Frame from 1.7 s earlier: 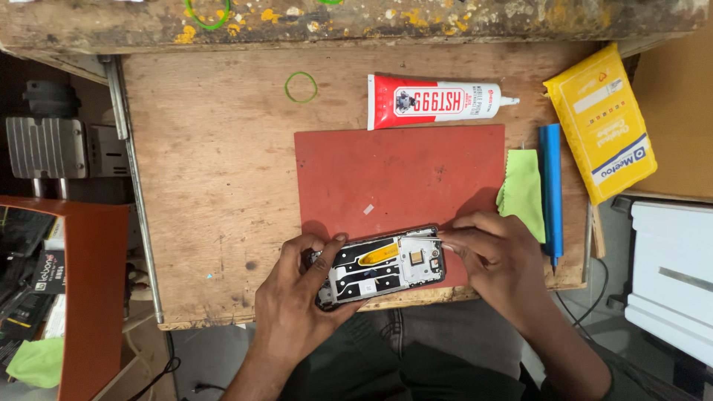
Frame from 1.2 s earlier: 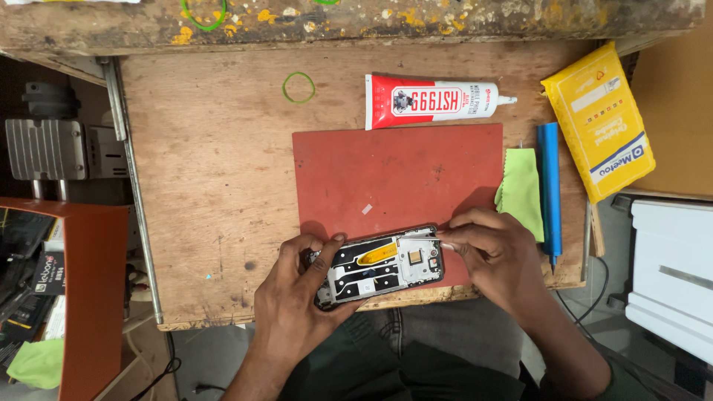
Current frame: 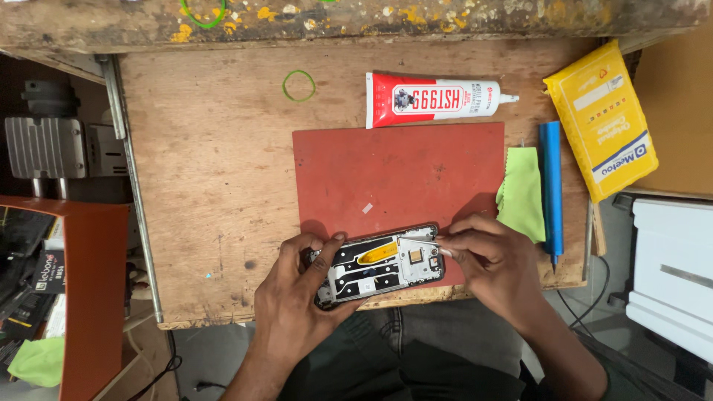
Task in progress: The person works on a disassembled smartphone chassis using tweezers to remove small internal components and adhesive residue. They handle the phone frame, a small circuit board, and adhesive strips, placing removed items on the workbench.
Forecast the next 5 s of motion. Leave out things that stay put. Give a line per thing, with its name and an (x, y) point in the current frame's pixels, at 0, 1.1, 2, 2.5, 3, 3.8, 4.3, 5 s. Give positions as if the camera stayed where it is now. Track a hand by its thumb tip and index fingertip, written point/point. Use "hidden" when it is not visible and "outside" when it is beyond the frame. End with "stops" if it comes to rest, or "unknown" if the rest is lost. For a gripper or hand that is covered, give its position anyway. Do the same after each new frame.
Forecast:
right hand: (445, 245)/(440, 238) (443, 260)/(444, 243) (444, 257)/(442, 241) (441, 255)/(442, 242) (440, 255)/(438, 242) (439, 253)/(437, 241) (446, 266)/(446, 249) (441, 264)/(439, 249)

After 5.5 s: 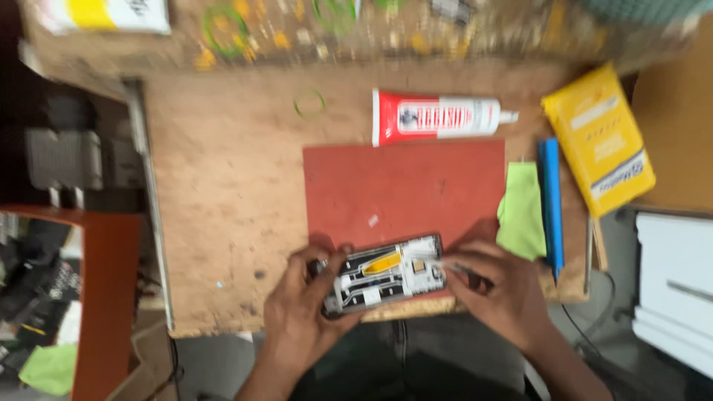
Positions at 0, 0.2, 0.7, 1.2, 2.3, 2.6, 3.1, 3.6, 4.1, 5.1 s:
metal tweezers: (451, 267) (451, 253) (446, 251) (444, 253) (443, 257) (440, 263) (438, 261) (436, 261) (438, 262) (436, 255)
left hand: (361, 308)/(343, 251) (367, 295)/(345, 236) (368, 294)/(350, 231) (364, 297)/(352, 231) (360, 306)/(346, 239) stops
right hand: (449, 275)/(446, 261) (444, 259)/(446, 243) (439, 256)/(444, 241) (441, 259)/(443, 242) (439, 263)/(439, 245) (439, 272)/(439, 258) (438, 268)/(436, 254) (438, 270)/(436, 255) (438, 271)/(437, 255) (437, 263)/(437, 250)

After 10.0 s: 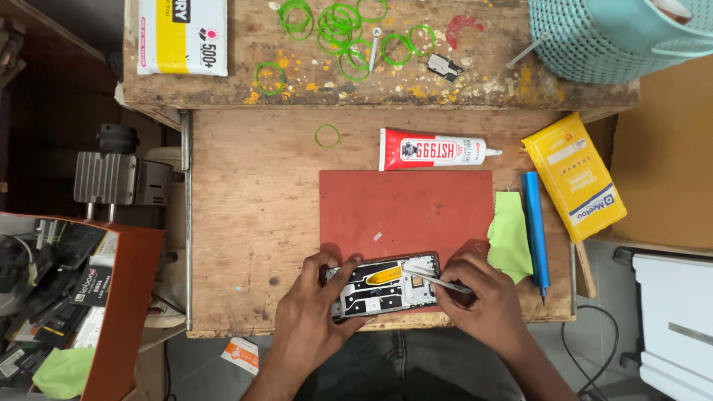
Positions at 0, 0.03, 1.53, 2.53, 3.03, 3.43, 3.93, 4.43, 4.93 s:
metal tweezers: (440, 282) (440, 282) (433, 281) (440, 283) (442, 289) (435, 287) (433, 291) (430, 295) (420, 286)
left hand: (366, 320)/(357, 259) (366, 320)/(357, 258) (365, 321)/(356, 258) outside outside (381, 254)/(369, 200) (373, 324)/(370, 261) stops
right hand: (436, 286)/(446, 280) (436, 285)/(447, 280) (430, 285)/(438, 285) (433, 282)/(447, 276) (435, 290)/(446, 284) (434, 291)/(446, 285) (432, 296)/(438, 288) (427, 302)/(425, 279) (432, 310)/(424, 276)

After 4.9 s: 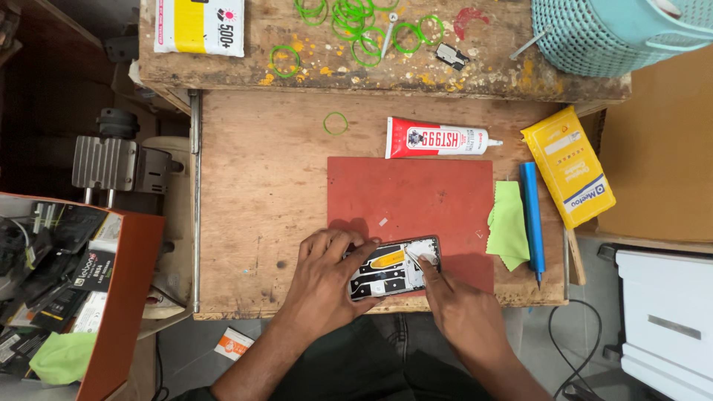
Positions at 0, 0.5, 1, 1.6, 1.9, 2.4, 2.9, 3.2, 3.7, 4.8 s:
disassembled smartphone chassis: (387, 268) (387, 267) (386, 266) (385, 267) (385, 267) (386, 266) (392, 264) (399, 264) (399, 265) (474, 300)
metal tweezers: (421, 266) (420, 264) (420, 263) (420, 265) (421, 263) (430, 272) (439, 273) (439, 275) (444, 248) (532, 277)
left hand: (377, 301)/(376, 242) (376, 301)/(376, 240) (374, 301)/(375, 240) (375, 300)/(375, 241) (377, 301)/(376, 241) (380, 300)/(376, 241) (386, 270)/(388, 238) (388, 253)/(392, 245) (382, 264)/(392, 247) (472, 284)/(465, 288)
right hand: (432, 290)/(425, 257) (429, 291)/(424, 256) (429, 290)/(423, 255) (426, 284)/(424, 256) (427, 285)/(425, 256) (429, 284)/(429, 258) (437, 285)/(435, 260) (446, 290)/(437, 263) (433, 253)/(435, 242) (501, 286)/(499, 264)

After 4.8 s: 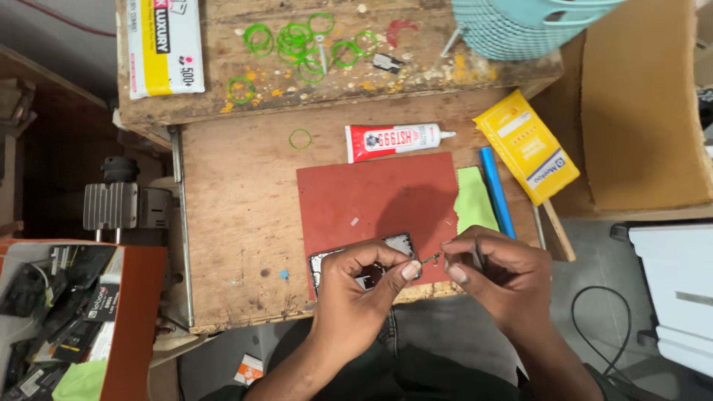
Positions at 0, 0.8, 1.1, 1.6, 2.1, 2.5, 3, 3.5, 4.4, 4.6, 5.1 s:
metal tweezers: (477, 255) (480, 266) (479, 270) (478, 278) (478, 285) (476, 281) (478, 277) (502, 294) (502, 308) (507, 300) (512, 297)
small thin dark strip: (431, 260) (440, 283) (439, 282) (444, 289) (445, 286) (443, 284) (444, 281) (440, 278) (442, 288) (445, 288) (447, 290)
left hand: (416, 267)/(413, 272) (427, 292)/(417, 297) (426, 291)/(419, 296) (440, 289)/(440, 285) (434, 290)/(433, 281) (438, 292)/(439, 286) (434, 292)/(434, 283) (407, 268)/(411, 255) (423, 290)/(425, 281) stops
right hand: (451, 268)/(447, 247) (457, 279)/(452, 277) (454, 286)/(449, 279) (451, 294)/(452, 289) (451, 296)/(449, 277) (449, 290)/(447, 283) (450, 285)/(450, 284) (459, 287)/(462, 278) (458, 298)/(467, 294) (460, 293)/(470, 285) (464, 293)/(475, 281)

